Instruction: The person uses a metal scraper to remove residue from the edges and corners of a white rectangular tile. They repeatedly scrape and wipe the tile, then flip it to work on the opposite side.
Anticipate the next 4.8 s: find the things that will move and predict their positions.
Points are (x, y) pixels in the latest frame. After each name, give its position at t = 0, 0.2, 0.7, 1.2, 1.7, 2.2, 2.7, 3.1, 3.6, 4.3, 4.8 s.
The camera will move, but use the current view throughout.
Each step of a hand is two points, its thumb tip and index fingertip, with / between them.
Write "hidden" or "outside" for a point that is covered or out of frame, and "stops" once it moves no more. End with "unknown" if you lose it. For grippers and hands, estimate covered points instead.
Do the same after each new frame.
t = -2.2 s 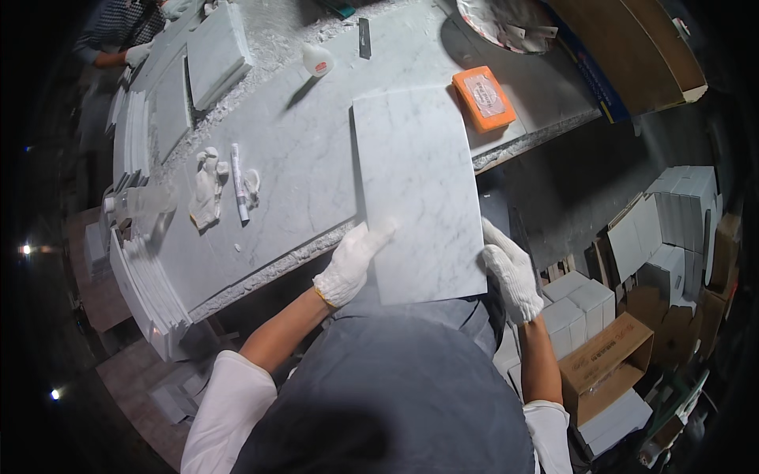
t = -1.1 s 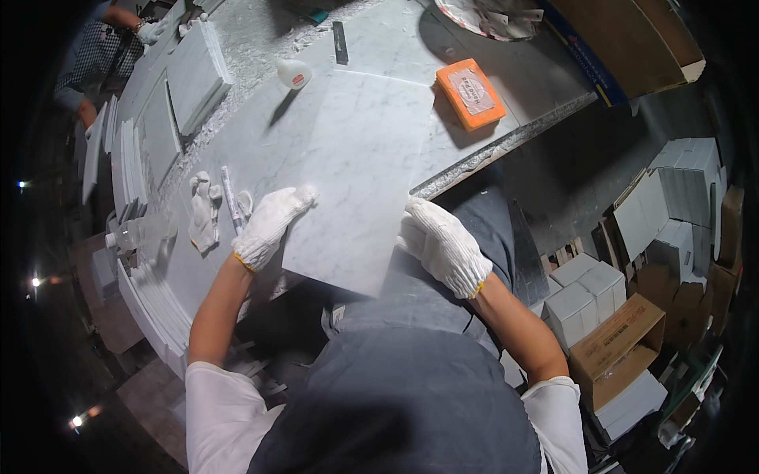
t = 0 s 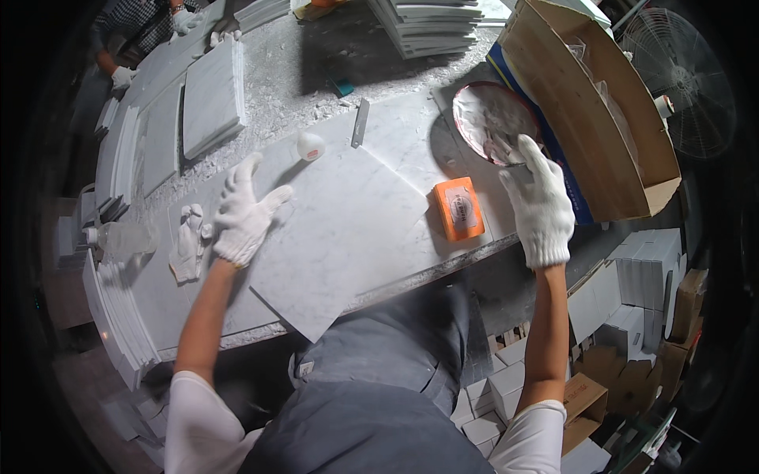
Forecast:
small white glue bottle: (310, 146) (310, 146) (307, 149) (308, 148) (306, 146) (298, 199) (302, 199) stops
metal scraper blade: hidden hidden (494, 138) (489, 145) (490, 147) (388, 185) (397, 175) (462, 177) (392, 185) (374, 179) (375, 186)
orange plastic box: (458, 209) (458, 209) (458, 209) (458, 209) (458, 209) (458, 209) (458, 209) (482, 203) stops
left hand: (284, 193)/(254, 157) (314, 165)/(278, 132) (317, 157)/(300, 148) (317, 157)/(300, 148) (323, 154)/(301, 145) (319, 203)/(302, 184) (323, 206)/(305, 188) (333, 210)/(318, 195) (328, 207)/(309, 188) stops
right hand: (507, 178)/(526, 146) (500, 149)/(504, 133) (510, 159)/(515, 150) (508, 157)/(507, 151) (509, 160)/(512, 151) (404, 192)/(406, 182) (413, 191)/(423, 176) (447, 205)/(437, 199) (408, 205)/(404, 179) (389, 195)/(376, 175) (392, 204)/(383, 186)

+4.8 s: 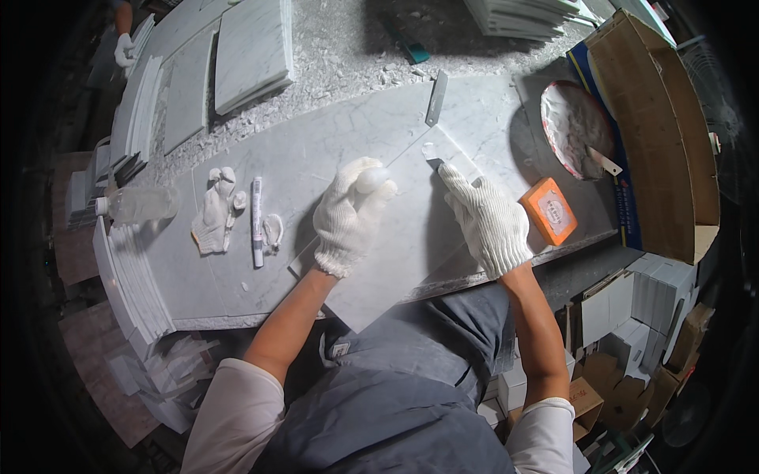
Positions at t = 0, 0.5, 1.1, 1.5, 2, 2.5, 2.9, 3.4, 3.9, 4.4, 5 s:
white marble tile: (396, 219) (396, 219) (396, 219) (396, 219) (396, 219) (396, 219) (396, 219) (396, 219) (396, 219) (390, 223) (401, 260)
small white glue bottle: (372, 181) (370, 175) (382, 152) (388, 151) (392, 150) (394, 152) (392, 150) (311, 129) (310, 131) stops
metal scraper blade: (441, 169) (440, 170) (465, 185) (465, 185) (464, 185) (464, 184) (465, 184) (487, 193) (481, 179) (480, 179) (488, 257)
left hand: (389, 189)/(371, 165) (385, 186)/(362, 155) (367, 163)/(374, 133) (364, 157)/(378, 131) (366, 156)/(380, 134) (366, 156)/(384, 135) (365, 155)/(381, 134) (321, 134)/(296, 120) (317, 147)/(289, 127) (352, 220)/(347, 192) (383, 237)/(379, 206)
right hand: (457, 193)/(448, 170) (453, 189)/(443, 169) (464, 218)/(470, 184) (463, 216)/(472, 184) (462, 217)/(470, 185) (462, 214)/(472, 182) (465, 216)/(469, 185) (487, 216)/(503, 182) (496, 197)/(497, 190) (494, 197)/(496, 191) (502, 271)/(504, 261)

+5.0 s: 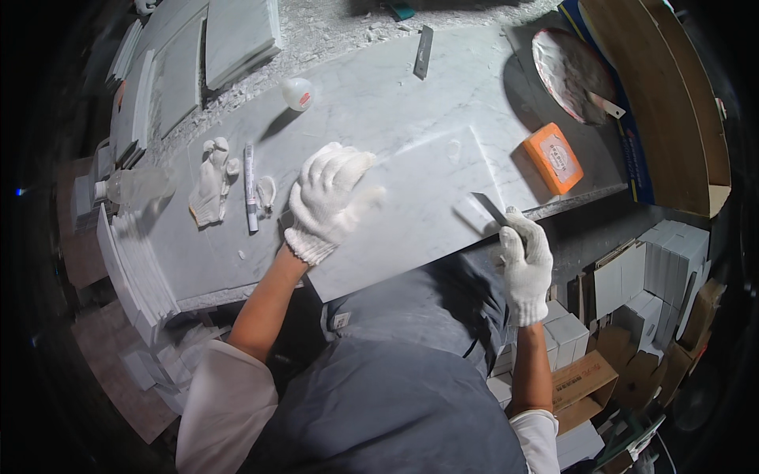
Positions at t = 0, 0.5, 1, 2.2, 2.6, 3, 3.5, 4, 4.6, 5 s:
metal scraper blade: (491, 210) (526, 167) (541, 207) (545, 201) (529, 166) (474, 168) (468, 170) (463, 170) stops
left hand: (379, 192)/(371, 157) (439, 197)/(427, 142) (444, 193)/(442, 131) (449, 199)/(462, 163) (435, 189)/(438, 150) (412, 184)/(401, 141) (414, 193)/(403, 150) stops
right hand: (507, 224)/(509, 214) (538, 185)/(536, 172) (527, 229)/(516, 222) (540, 226)/(529, 219) (529, 203)/(524, 189) (472, 198)/(488, 156) (457, 195)/(482, 145) (450, 196)/(475, 155) (448, 194)/(467, 149) (451, 191)/(472, 148)

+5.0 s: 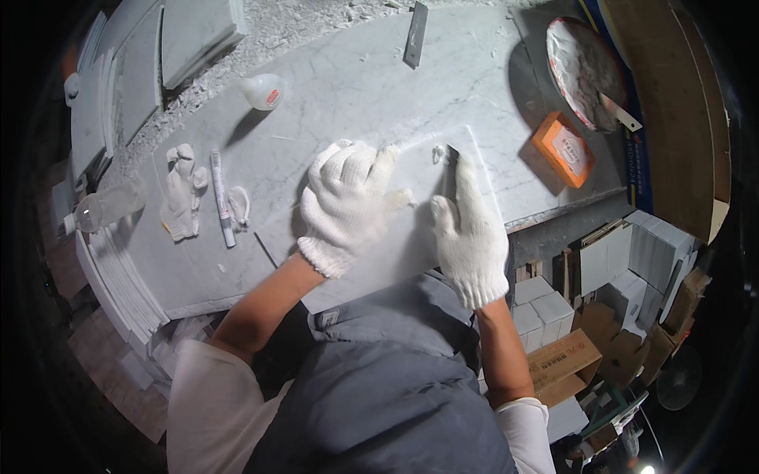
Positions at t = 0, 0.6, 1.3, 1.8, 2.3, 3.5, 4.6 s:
metal scraper blade: (452, 171) (518, 201) (456, 162) (453, 153) (450, 147) (504, 189) (488, 179)
small white rag: (238, 206) (238, 206) (238, 206) (238, 206) (238, 206) hidden (441, 166)
left hand: (403, 195)/(392, 151) (406, 197)/(402, 151) (403, 203)/(395, 161) (403, 200)/(397, 157) (403, 200)/(398, 162) (258, 198)/(249, 183) (428, 165)/(430, 163)
right hand: (444, 197)/(468, 149) (510, 228)/(523, 184) (465, 199)/(466, 156) (485, 183)/(469, 147) (488, 173)/(462, 142) (502, 224)/(508, 190) (492, 213)/(491, 181)

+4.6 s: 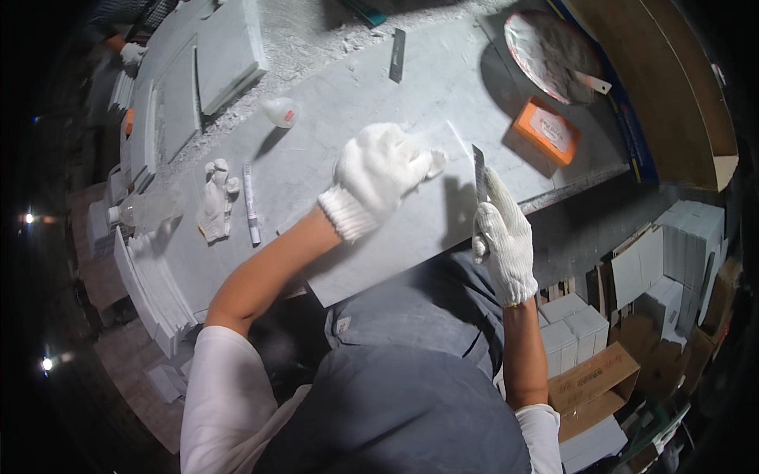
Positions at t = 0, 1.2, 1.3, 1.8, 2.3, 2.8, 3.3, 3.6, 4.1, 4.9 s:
metal scraper blade: (479, 171) (412, 161) (415, 164) (437, 175) (440, 186) (444, 180) (445, 181) (436, 190) stops
metal blade with hole: (592, 82) (592, 82) (592, 82) (526, 123) (462, 165) (431, 192) (435, 191) (461, 172) (455, 173) (452, 173)
small white rag: (434, 164) (292, 190) stops
left hand: (420, 162)/(421, 160) (422, 188)/(424, 191) (413, 189)/(419, 197) (427, 205)/(427, 198) (430, 205)/(423, 205) (431, 211)/(423, 209) stops
right hand: (484, 199)/(485, 175) (521, 197)/(531, 163) (588, 153)/(596, 128) (609, 126)/(600, 109) (479, 193)/(481, 164) (454, 214)/(452, 186) (452, 221)/(453, 191) (469, 209)/(472, 182) (468, 207)/(472, 184) (470, 201)/(471, 176)

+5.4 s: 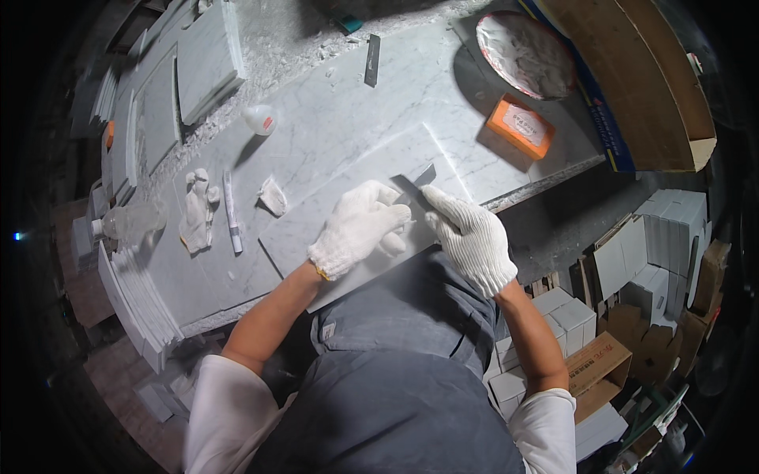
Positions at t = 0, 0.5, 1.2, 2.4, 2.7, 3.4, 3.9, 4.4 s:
metal scraper blade: (420, 182) (425, 192) (425, 188) (412, 183) (419, 194) (416, 200) stops
metal blade with hole: (410, 191) (449, 182) (418, 212) (474, 230) (482, 204) (451, 192) (431, 195) (427, 199)
left hand: (406, 211)/(398, 208) (390, 218)/(405, 199) (397, 204)/(398, 194) (423, 203)/(426, 207) (413, 225)/(411, 215) (397, 219)/(395, 217) (396, 223)/(397, 228) (396, 223)/(397, 229)
right hand: (429, 214)/(426, 188) (459, 216)/(461, 188) (440, 237)/(440, 205) (473, 234)/(474, 230) (471, 233)/(476, 208) (452, 212)/(458, 179) (434, 220)/(427, 187) (437, 220)/(431, 188)

